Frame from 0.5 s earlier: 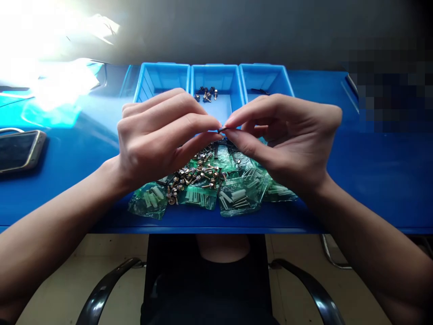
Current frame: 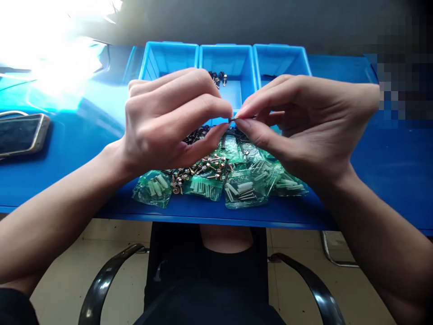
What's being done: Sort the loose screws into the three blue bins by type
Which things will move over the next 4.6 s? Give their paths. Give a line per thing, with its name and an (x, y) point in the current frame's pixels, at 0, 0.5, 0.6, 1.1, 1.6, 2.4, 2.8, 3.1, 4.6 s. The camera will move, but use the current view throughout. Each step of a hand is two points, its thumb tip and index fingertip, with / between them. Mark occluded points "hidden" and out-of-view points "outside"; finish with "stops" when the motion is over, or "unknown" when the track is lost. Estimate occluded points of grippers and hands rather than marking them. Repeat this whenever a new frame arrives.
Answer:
black screw: (233, 119) (233, 107) (234, 107) hidden hidden hidden hidden hidden hidden
short silver screw with washer head: hidden hidden hidden hidden hidden hidden (226, 128) (242, 110) (211, 97)
left hand: (222, 126)/(231, 118) (213, 117)/(222, 108) (214, 117)/(223, 107) (196, 91)/(223, 81) (193, 83)/(216, 78) (194, 89)/(214, 85) (196, 97)/(218, 83) (225, 126)/(230, 105) (202, 89)/(202, 89)
right hand: (239, 118)/(241, 119) (248, 108)/(249, 110) (250, 108)/(250, 109) (301, 51)/(302, 52) (221, 148)/(211, 146) (226, 145)/(224, 145) (237, 126)/(227, 131) (253, 110)/(254, 109) (231, 170)/(232, 174)

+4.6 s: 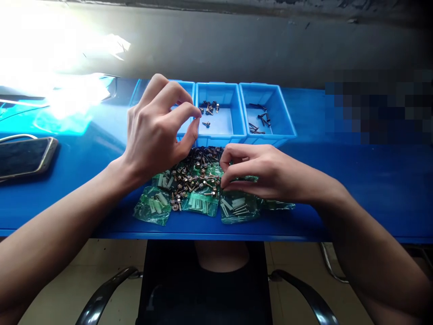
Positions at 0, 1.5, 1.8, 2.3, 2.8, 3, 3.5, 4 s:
short silver screw with washer head: hidden (225, 144) (210, 112) (207, 121) hidden hidden hidden hidden
black screw: hidden hidden hidden hidden (222, 153) (233, 141) (228, 147) (226, 147)
left hand: (199, 119)/(199, 118) (216, 149)/(218, 141) (207, 122)/(200, 110) (203, 121)/(200, 112) (212, 131)/(209, 121) (227, 158)/(227, 140) (223, 153)/(223, 148) (216, 154)/(229, 147)
right hand: (225, 186)/(226, 190) (229, 151)/(235, 145) (230, 167)/(230, 167) (224, 183)/(219, 186) (231, 152)/(226, 161) (234, 149)/(242, 143) (232, 152)/(236, 153) (232, 150)/(232, 153)

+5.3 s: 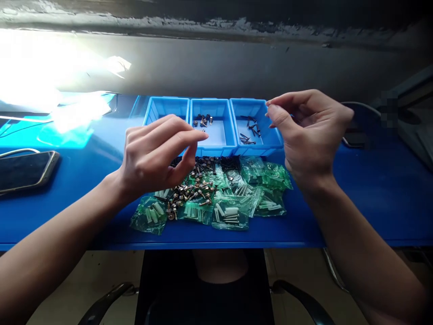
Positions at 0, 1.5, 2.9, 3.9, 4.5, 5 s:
black screw: hidden hidden (218, 155) (219, 157) (233, 138) (227, 141)
black screw: hidden hidden (214, 154) (213, 156) (203, 135) (204, 141)
left hand: (194, 145)/(209, 142) (197, 148)/(207, 145) (212, 158)/(212, 155) (212, 159)/(214, 159) (212, 140)/(216, 121) (210, 137)/(210, 125)
right hand: (270, 106)/(270, 102) (227, 159)/(214, 162) (226, 157)/(217, 157) (224, 162)/(219, 155) (228, 147)/(232, 135) (229, 147)/(229, 129)

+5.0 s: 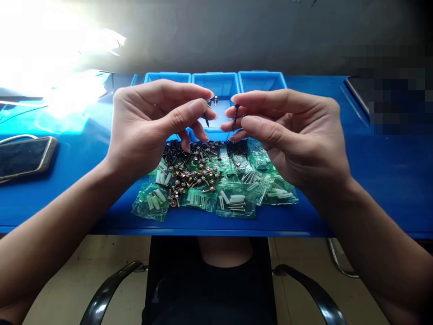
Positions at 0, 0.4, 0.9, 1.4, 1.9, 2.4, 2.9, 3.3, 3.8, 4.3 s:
black screw: (206, 117) (210, 121) (219, 104) (225, 129) (225, 137) (227, 122) hidden hidden hidden hidden
left hand: (214, 111)/(214, 97) (218, 111)/(211, 108) (217, 121)/(216, 114) (230, 146)/(228, 123) (240, 159)/(228, 131) (221, 130)/(221, 113) (193, 114)/(202, 107) (188, 101)/(194, 109) (158, 65)/(169, 86) (142, 45)/(161, 82)
right hand: (237, 125)/(238, 99) (265, 96)/(271, 84) (234, 136)/(228, 106) (228, 139)/(232, 130) (228, 143)/(231, 136) (240, 126)/(245, 120) (229, 147)/(219, 141) (215, 158)/(204, 155) (177, 145)/(179, 158) (169, 143)/(172, 155)

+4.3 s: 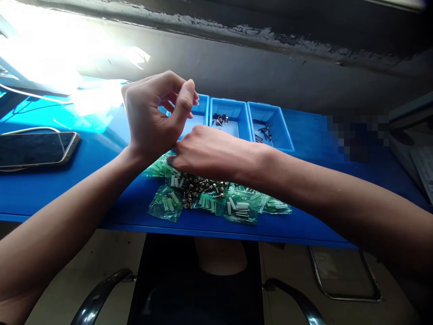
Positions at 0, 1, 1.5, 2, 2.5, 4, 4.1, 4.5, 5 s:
green bag of wall plugs and screws: (166, 204) (166, 204) (171, 183) (174, 163) (171, 172) (171, 172) (171, 172) (171, 172) hidden
black screw: hidden hidden hidden hidden hidden (251, 134) (244, 138) (242, 143) (239, 150)
left hand: (195, 81)/(198, 106) (165, 197)/(168, 179) (168, 180)/(162, 169) (159, 174)/(169, 161) (218, 154)/(225, 138) (216, 146)/(220, 145) (216, 146)/(221, 146) (220, 148)/(223, 144) (237, 158)/(241, 149)

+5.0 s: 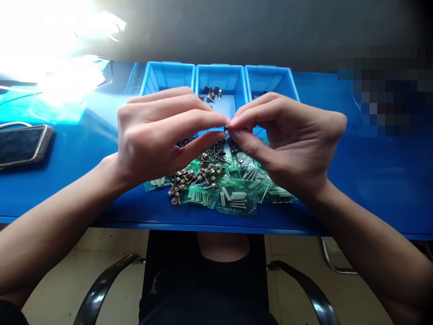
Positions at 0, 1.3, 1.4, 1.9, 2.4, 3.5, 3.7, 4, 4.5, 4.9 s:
black screw: (226, 128) (319, 50) (287, 84) hidden hidden hidden hidden hidden hidden hidden
black screw: hidden hidden hidden hidden (227, 145) (232, 126) (232, 127) (247, 112) hidden hidden
left hand: (223, 139)/(229, 126) (204, 116)/(220, 108) (203, 113)/(217, 106) (199, 110)/(210, 107) (202, 119)/(213, 112) (220, 140)/(218, 126) (221, 146)/(218, 128) (216, 132)/(216, 128) (209, 117)/(208, 123) (212, 127)/(212, 128)
right hand: (235, 137)/(228, 126) (317, 61)/(320, 51) (307, 71)/(303, 66) (236, 154)/(220, 149) (236, 145)/(229, 150) (255, 124)/(235, 126) (252, 126)/(243, 127) (267, 110)/(267, 113) (248, 133)/(236, 126) (230, 154)/(222, 161)

